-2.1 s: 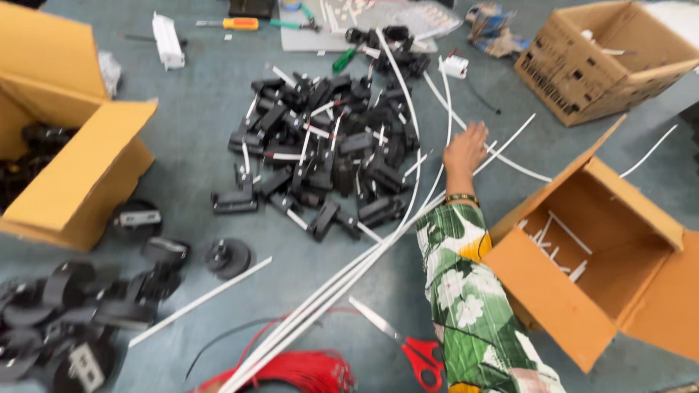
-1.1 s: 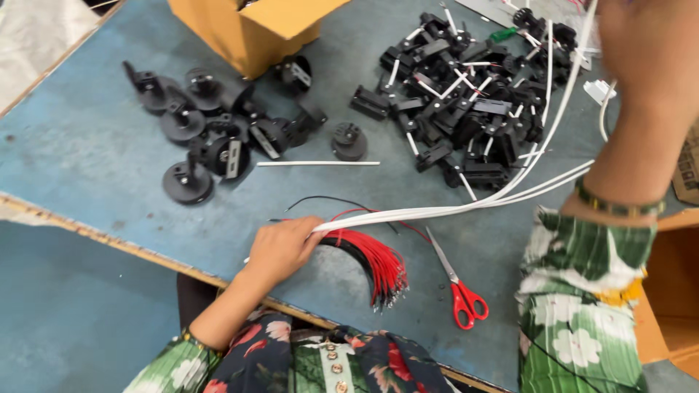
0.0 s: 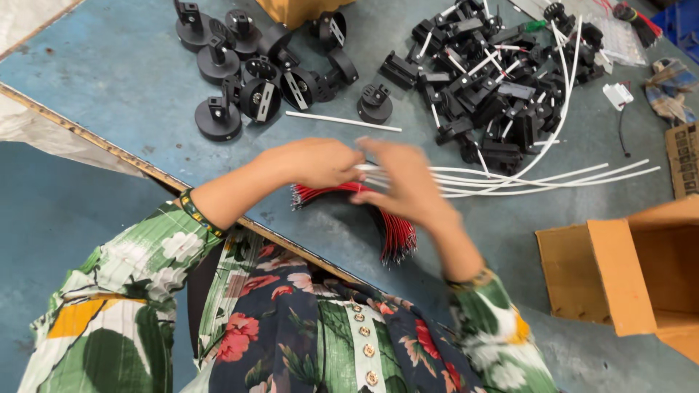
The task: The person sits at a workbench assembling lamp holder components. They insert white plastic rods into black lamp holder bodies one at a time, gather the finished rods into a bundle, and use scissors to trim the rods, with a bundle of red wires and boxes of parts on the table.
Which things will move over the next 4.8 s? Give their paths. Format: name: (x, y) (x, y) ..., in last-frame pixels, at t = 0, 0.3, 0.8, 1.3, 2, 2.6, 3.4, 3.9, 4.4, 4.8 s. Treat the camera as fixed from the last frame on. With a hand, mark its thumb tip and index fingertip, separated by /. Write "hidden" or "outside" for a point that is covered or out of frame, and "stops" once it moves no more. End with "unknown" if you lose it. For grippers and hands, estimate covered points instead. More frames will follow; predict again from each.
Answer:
bundle of long white rods: (475, 183) (477, 184) (481, 186) (483, 183) (486, 184) (493, 181) (481, 182) (484, 186) (496, 192) (504, 194)
left hand: (357, 177)/(352, 169) (277, 89)/(290, 48) (331, 126)/(340, 65) (337, 139)/(319, 67) (334, 189)/(329, 178) (335, 193)/(328, 182) (317, 150)/(304, 77) (340, 157)/(326, 115) (333, 173)/(315, 169) (320, 118)/(319, 113)
right hand: (367, 191)/(378, 146) (363, 169)/(378, 170) (350, 178)/(358, 172) (342, 179)/(343, 171) (344, 187)/(352, 181) (343, 193)/(349, 186) (334, 180)/(349, 182) (332, 187)/(336, 180) (338, 185)/(338, 175) (362, 169)/(368, 160)

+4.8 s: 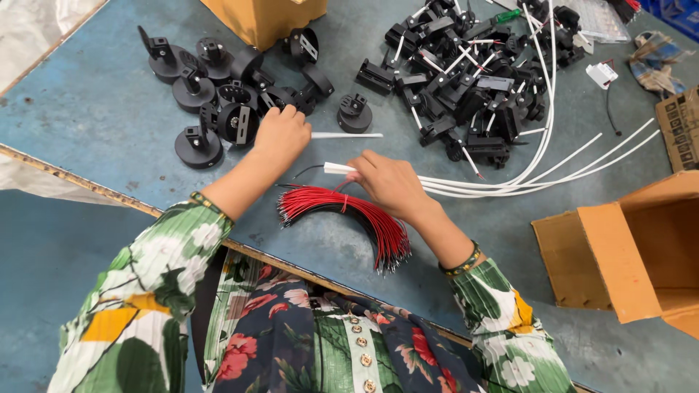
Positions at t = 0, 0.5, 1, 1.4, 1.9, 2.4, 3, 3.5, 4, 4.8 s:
bundle of long white rods: (491, 189) (491, 188) (486, 192) (481, 190) (478, 188) (475, 188) (447, 175) (440, 175) (461, 177) (448, 166)
short white rod: (330, 135) (336, 145) (338, 166) (352, 149) (347, 144) hidden hidden hidden hidden hidden
left hand: (303, 132)/(302, 128) (322, 125)/(335, 133) (302, 116)/(301, 105) (332, 141)/(328, 122) (336, 146)/(329, 121) (329, 135)/(330, 131) (254, 110)/(254, 106) (387, 167)/(368, 133) (385, 180)/(363, 173) (363, 187)/(362, 198)
right hand: (349, 179)/(353, 169) (347, 178)/(350, 171) (377, 143)/(363, 140) (356, 140)/(349, 144) (349, 143)/(353, 148) (340, 147)/(347, 148) (372, 160)/(385, 160) (358, 163)/(364, 158) (373, 169)/(387, 165) (464, 279)/(477, 268)

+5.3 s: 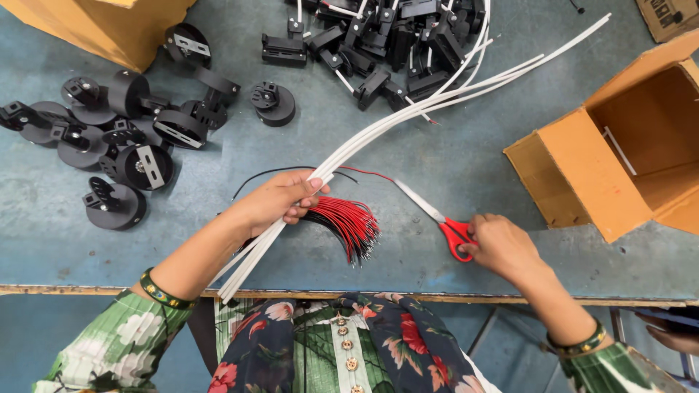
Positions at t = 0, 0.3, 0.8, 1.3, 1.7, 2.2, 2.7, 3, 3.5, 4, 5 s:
bundle of long white rods: (399, 118) (404, 118) (419, 119) (421, 137) (412, 134) (411, 134) (413, 131) (417, 129) (429, 127) (446, 121) (446, 121)
red-handled scissors: (444, 223) (462, 215) (386, 228) (372, 221) (367, 220) (357, 215) (352, 209) (352, 210) (354, 208) (481, 205) (486, 203)
bunch of short white rod pieces: hidden hidden hidden hidden hidden hidden hidden hidden hidden (245, 164) (248, 108)
left hand: (318, 182)/(325, 192) (323, 187)/(331, 196) (340, 183)/(350, 202) (348, 194)/(345, 212) (343, 187)/(344, 205) (339, 185)/(341, 207) (338, 185)/(340, 207) (336, 185)/(341, 205) (321, 173)/(327, 195) (311, 138)/(297, 137) outside/(290, 8)
right hand: (461, 249)/(475, 233) (473, 244)/(475, 226) (408, 273)/(381, 237) (393, 270)/(370, 231) (362, 254)/(369, 236) (364, 247)/(361, 230) (357, 240)/(353, 221) (356, 246)/(353, 219) (352, 240)/(357, 216) (474, 236)/(499, 214) (495, 230)/(516, 200)

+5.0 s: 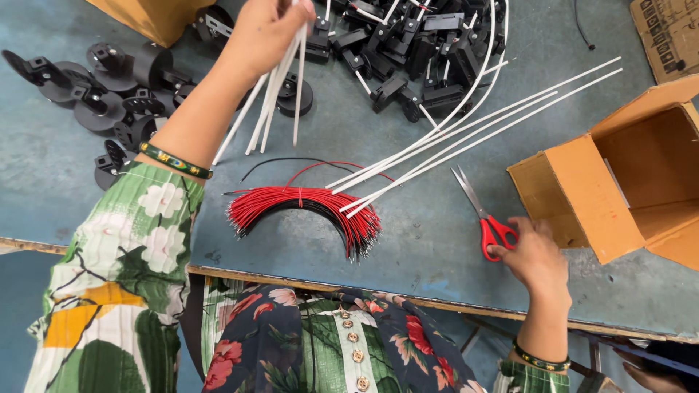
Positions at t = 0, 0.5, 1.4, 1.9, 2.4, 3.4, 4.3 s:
bundle of long white rods: (453, 134) (453, 134) (455, 151) (461, 132) (462, 129) (435, 125) (429, 117)
short white rod: hidden hidden hidden hidden hidden (299, 160) (312, 186)
bunch of short white rod pieces: (271, 93) (314, 121) stops
right hand: (488, 247)/(512, 220) (440, 188)/(439, 176) (447, 159)/(417, 154) (492, 98)/(468, 125) (424, 111)/(414, 147) (389, 112)/(384, 152) (368, 132)/(330, 137)

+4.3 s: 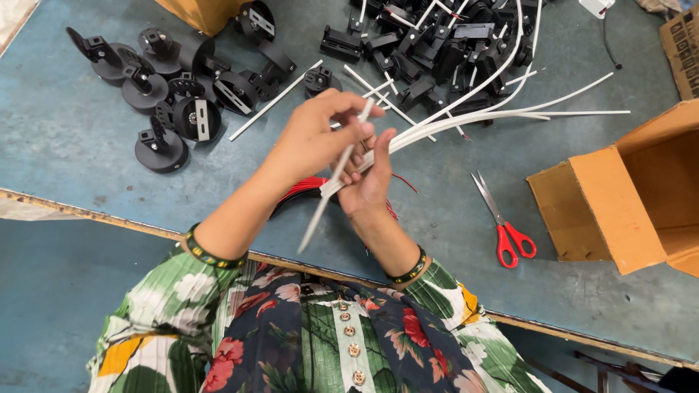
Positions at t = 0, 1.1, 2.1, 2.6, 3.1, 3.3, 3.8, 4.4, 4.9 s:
bundle of long white rods: (453, 120) (444, 130) (438, 132) (440, 131) (430, 146) (420, 147) (413, 144) (413, 156) (406, 164)
left hand: (366, 123)/(374, 108) (295, 204)/(295, 192) (314, 176)/(324, 171) (315, 179)/(316, 192) (285, 218)/(272, 219) (275, 226)/(265, 229) (305, 192)/(296, 157) (371, 167)/(352, 173) (361, 184)/(339, 183)
right hand: (394, 130)/(357, 132) (394, 125)/(373, 158) (392, 128)/(374, 162) (374, 136)/(354, 166) (401, 130)/(392, 159) (414, 125)/(403, 155) (412, 119)/(404, 156) (429, 125)/(417, 158) (432, 129)/(419, 165)

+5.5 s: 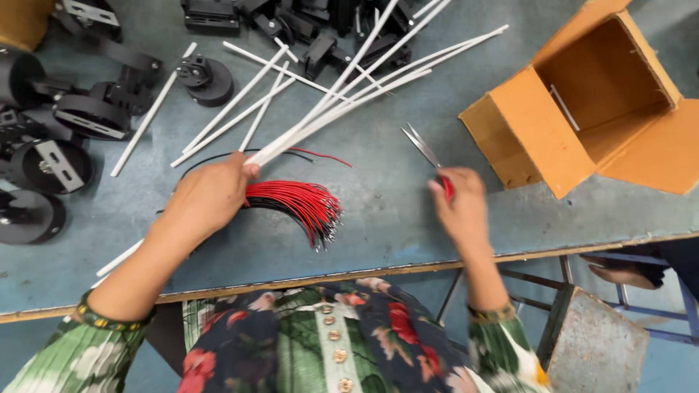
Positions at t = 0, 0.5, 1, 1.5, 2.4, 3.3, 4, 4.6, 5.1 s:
bundle of long white rods: (317, 120) (308, 126) (311, 125) (328, 134) (329, 151) (334, 146) (344, 144) (373, 111) (373, 111)
red-handled scissors: (440, 170) (458, 173) (432, 199) (339, 225) (313, 222) (301, 222) (297, 221) (338, 201) (435, 179)
left hand: (253, 165)/(241, 171) (242, 180)/(236, 181) (253, 176)/(246, 181) (279, 175)/(274, 184) (280, 187)/(273, 196) (277, 196)/(282, 203) (283, 201)/(281, 217) (236, 161)/(251, 174) (255, 45)/(250, 44)
right hand: (430, 185)/(436, 171) (480, 202)/(487, 173) (450, 232)/(431, 203) (364, 260)/(333, 238) (314, 262)/(313, 240) (317, 259)/(304, 239) (311, 253)/(302, 241) (337, 230)/(326, 217) (414, 197)/(418, 183)

